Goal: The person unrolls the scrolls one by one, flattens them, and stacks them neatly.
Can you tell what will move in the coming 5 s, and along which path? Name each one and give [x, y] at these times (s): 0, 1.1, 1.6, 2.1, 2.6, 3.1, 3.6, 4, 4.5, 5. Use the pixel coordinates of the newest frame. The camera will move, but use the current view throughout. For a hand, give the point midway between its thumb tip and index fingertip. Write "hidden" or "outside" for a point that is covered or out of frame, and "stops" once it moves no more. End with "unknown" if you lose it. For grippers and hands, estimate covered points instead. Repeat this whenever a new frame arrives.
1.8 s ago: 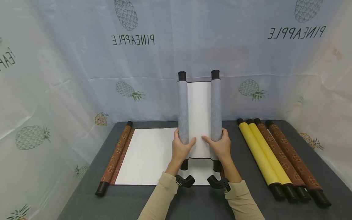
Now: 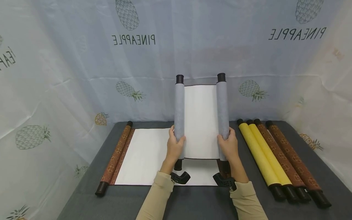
left hand: [178, 131] [179, 131] [177, 132] [173, 131] [171, 129] [171, 129] [173, 130] [170, 130] [166, 130] [163, 127]
right hand: [225, 132] [222, 134] [223, 133] [223, 132] [229, 130] [229, 132] [226, 133] [230, 133] [230, 132] [237, 130]

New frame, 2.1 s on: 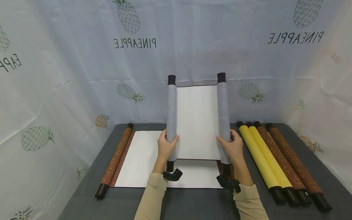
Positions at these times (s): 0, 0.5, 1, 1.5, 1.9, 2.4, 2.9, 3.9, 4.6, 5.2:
left hand: [174, 133] [171, 131] [171, 131] [174, 132] [170, 132] [166, 132] [163, 129] [166, 131] [161, 132] [159, 130]
right hand: [223, 134] [229, 132] [228, 134] [226, 135] [230, 136] [230, 134] [237, 132] [239, 136] [238, 136] [244, 136]

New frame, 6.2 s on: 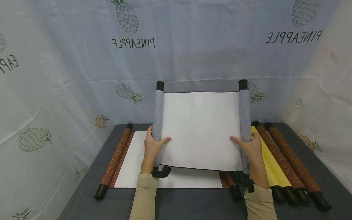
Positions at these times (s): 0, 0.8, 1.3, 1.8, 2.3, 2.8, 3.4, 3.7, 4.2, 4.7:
left hand: [160, 132] [154, 133] [153, 133] [150, 132] [152, 132] [150, 132] [146, 136] [146, 136] [144, 135] [140, 132]
right hand: [243, 137] [245, 138] [247, 137] [251, 136] [253, 135] [252, 134] [251, 136] [253, 134] [257, 133] [257, 134]

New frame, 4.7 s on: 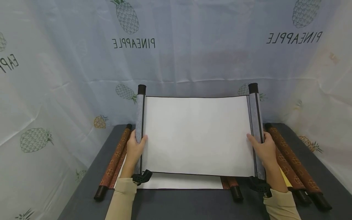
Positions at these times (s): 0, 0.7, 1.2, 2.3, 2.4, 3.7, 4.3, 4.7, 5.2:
gray scroll: [197, 135] [196, 136] [196, 135] [195, 135] [195, 135] [195, 138] [191, 136] [189, 142] [187, 147]
left hand: [141, 133] [142, 135] [139, 134] [135, 132] [135, 132] [130, 133] [128, 131] [127, 134] [127, 140]
right hand: [258, 134] [258, 137] [259, 136] [262, 135] [263, 135] [264, 134] [256, 134] [252, 137] [247, 143]

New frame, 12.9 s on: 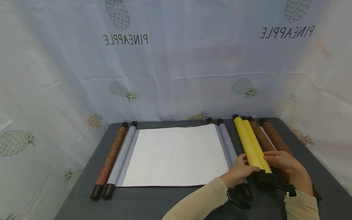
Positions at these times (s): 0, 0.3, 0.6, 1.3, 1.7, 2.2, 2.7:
yellow scroll: [252, 146] [252, 146] [251, 142] [241, 128] [225, 122] [206, 117] [198, 117]
right hand: [266, 156] [266, 156] [266, 154] [250, 143] [232, 136] [212, 131] [204, 133]

